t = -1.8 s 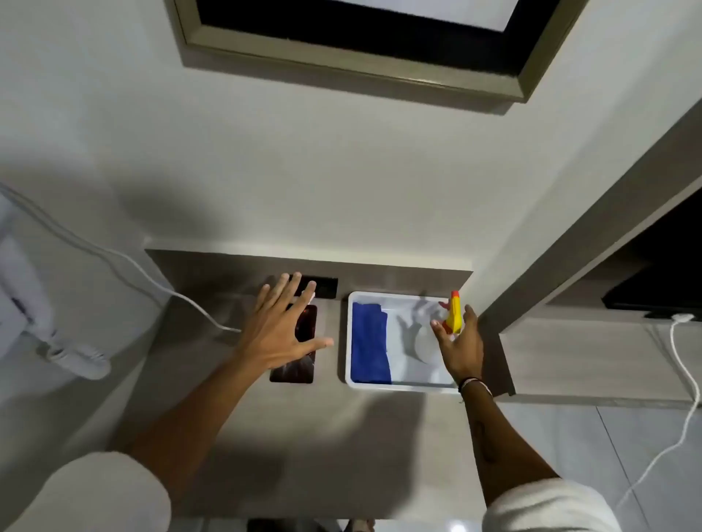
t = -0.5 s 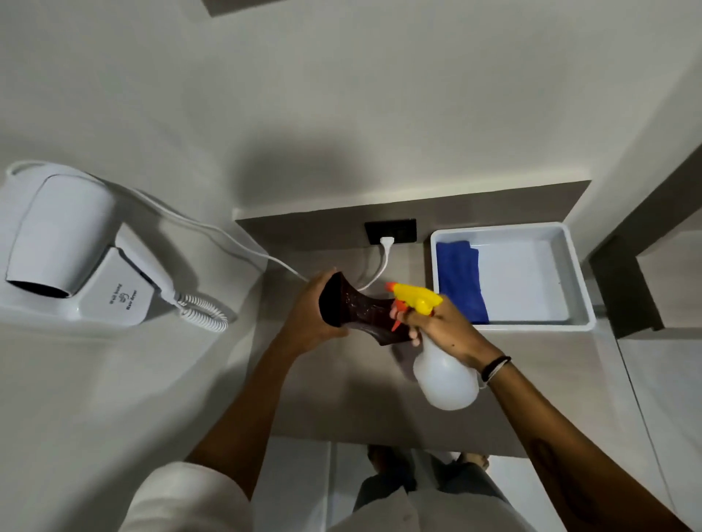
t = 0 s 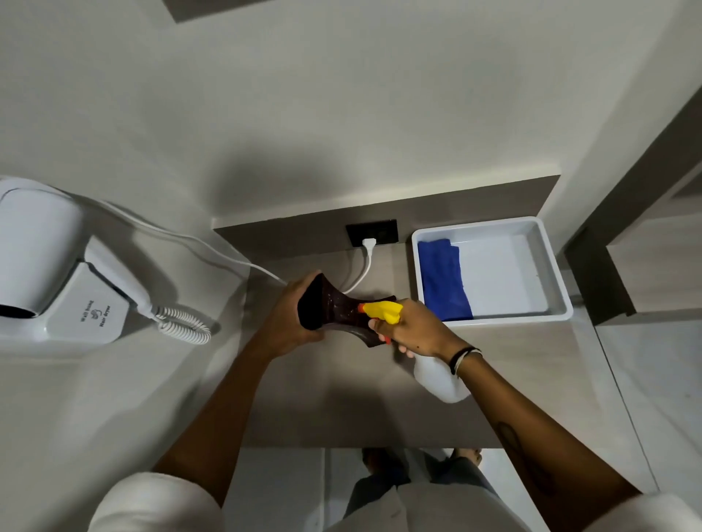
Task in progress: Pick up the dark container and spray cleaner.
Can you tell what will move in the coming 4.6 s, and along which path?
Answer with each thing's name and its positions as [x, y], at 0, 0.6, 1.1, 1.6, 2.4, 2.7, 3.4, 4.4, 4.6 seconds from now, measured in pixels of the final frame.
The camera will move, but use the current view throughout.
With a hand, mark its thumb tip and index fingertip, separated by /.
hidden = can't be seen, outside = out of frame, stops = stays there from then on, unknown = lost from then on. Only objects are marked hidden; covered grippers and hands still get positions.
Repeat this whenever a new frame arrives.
dark maroon vase: [344, 312] [337, 316] [345, 323] [334, 322] [339, 319] [349, 317] [339, 331] [351, 323] [354, 326]
white spray bottle with yellow trigger head: [428, 356] [420, 363] [445, 368] [415, 367] [421, 364] [443, 371] [434, 383] [429, 375] [456, 376]
left hand: [325, 340]/[319, 274] [314, 349]/[311, 285] [324, 326]/[305, 297] [323, 321]/[308, 293] [319, 349]/[310, 293] [331, 341]/[321, 284] [328, 316]/[308, 296] [337, 349]/[319, 295] [332, 353]/[316, 290]
right hand: [372, 318]/[367, 310] [361, 322]/[361, 313] [392, 322]/[390, 309] [358, 330]/[357, 318] [362, 326]/[370, 323] [389, 326]/[398, 319] [376, 341]/[377, 329] [368, 335]/[371, 322] [391, 339]/[408, 338]

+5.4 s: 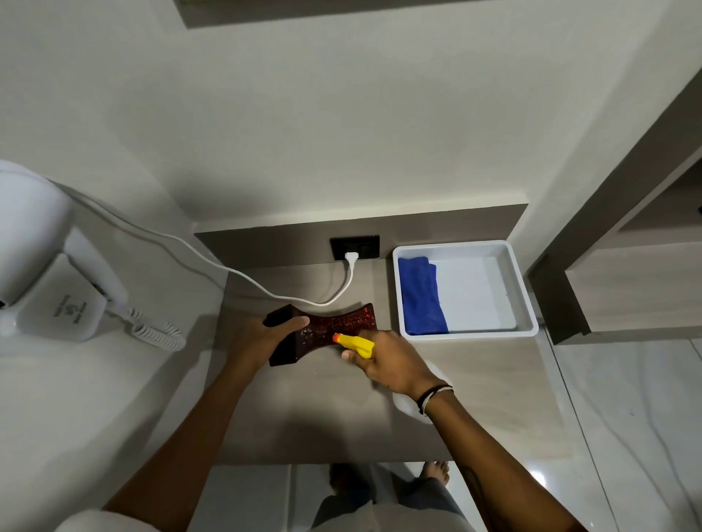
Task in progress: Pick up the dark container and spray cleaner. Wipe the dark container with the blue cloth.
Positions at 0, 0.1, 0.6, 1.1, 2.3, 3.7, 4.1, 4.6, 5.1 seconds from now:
dark maroon vase: [320, 331] [322, 331] [335, 330] [351, 327] [350, 321] [315, 330] [310, 328] [313, 326] [314, 332]
white spray bottle with yellow trigger head: [404, 382] [408, 381] [440, 380] [478, 290] [470, 285] stops
blue cloth: [421, 296] [421, 296] [421, 296] [421, 296] [421, 296] [358, 339] [351, 342] [338, 342] [378, 375]
left hand: [306, 319]/[287, 331] [308, 319]/[289, 331] [321, 314]/[299, 322] [359, 347]/[339, 288] [357, 348]/[344, 287] [301, 354]/[297, 294] [298, 355]/[293, 295] [305, 354]/[300, 294] [301, 336]/[284, 291]
right hand: [342, 351]/[353, 343] [347, 350]/[358, 341] [387, 338]/[394, 341] [476, 255]/[489, 235] [410, 293]/[416, 264] [374, 341]/[376, 296] [353, 363]/[356, 317] [340, 361]/[339, 312] [391, 361]/[390, 325]

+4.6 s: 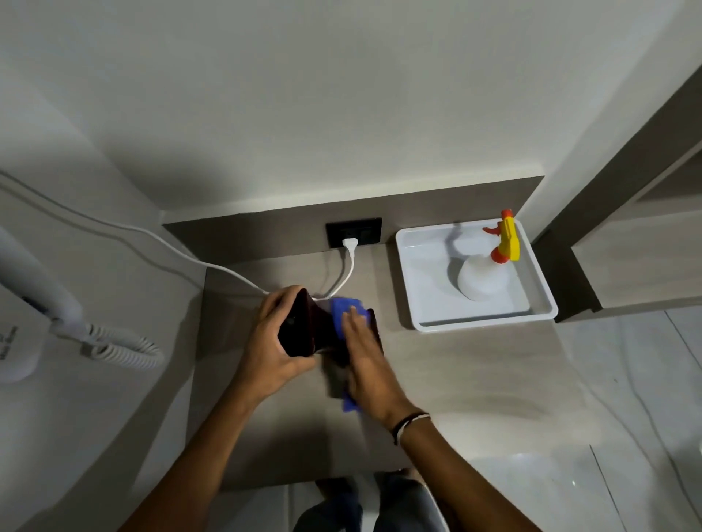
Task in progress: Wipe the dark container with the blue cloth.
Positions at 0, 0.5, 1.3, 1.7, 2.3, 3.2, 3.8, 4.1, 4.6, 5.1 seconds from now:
dark maroon vase: [322, 327] [323, 333] [335, 331] [329, 328] [315, 332] [320, 350] [326, 341] [323, 340] stops
blue cloth: [349, 342] [395, 374] [377, 359] [328, 359] [364, 332] [376, 376] [323, 360] [356, 347] [356, 345] [383, 384]
left hand: [315, 361]/[303, 290] [309, 340]/[283, 288] [322, 357]/[303, 288] [313, 354]/[297, 296] [302, 361]/[275, 296] [316, 345]/[277, 287] [314, 365]/[293, 298] [314, 366]/[287, 296] [315, 367]/[290, 299] [313, 358]/[284, 301]
right hand: [353, 364]/[349, 308] [409, 357]/[403, 317] [390, 339]/[388, 303] [334, 376]/[329, 318] [366, 366]/[364, 312] [387, 353]/[372, 334] [338, 373]/[336, 318] [360, 371]/[359, 321] [357, 367]/[357, 318] [395, 374]/[388, 334]

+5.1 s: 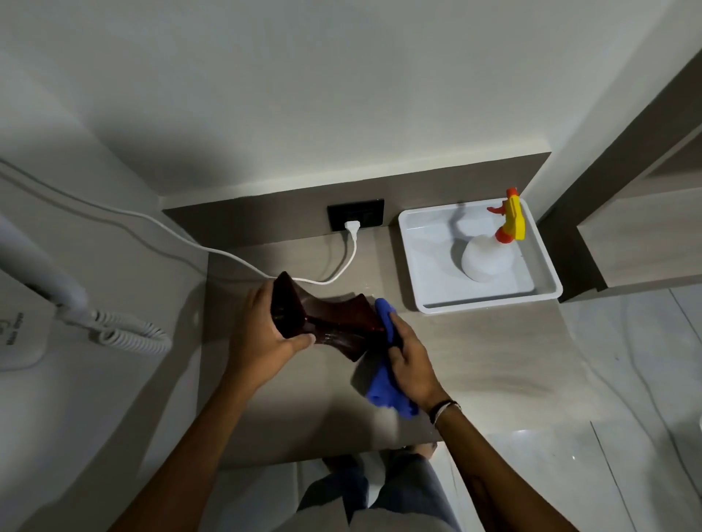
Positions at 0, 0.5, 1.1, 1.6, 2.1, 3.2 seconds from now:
dark maroon vase: [326, 318] [327, 330] [343, 328] [342, 326] [319, 326] [344, 305]
blue cloth: [388, 365] [379, 353] [318, 352] [321, 350] [356, 329] [430, 255]
left hand: [318, 341]/[288, 285] [317, 374]/[278, 278] [303, 359]/[289, 293] [300, 359]/[285, 294] [300, 364]/[279, 292] [370, 308]/[329, 268]
right hand: [400, 356]/[393, 316] [387, 336]/[371, 318] [329, 373]/[321, 313] [329, 363]/[327, 310] [360, 365]/[355, 313] [422, 276]/[421, 246]

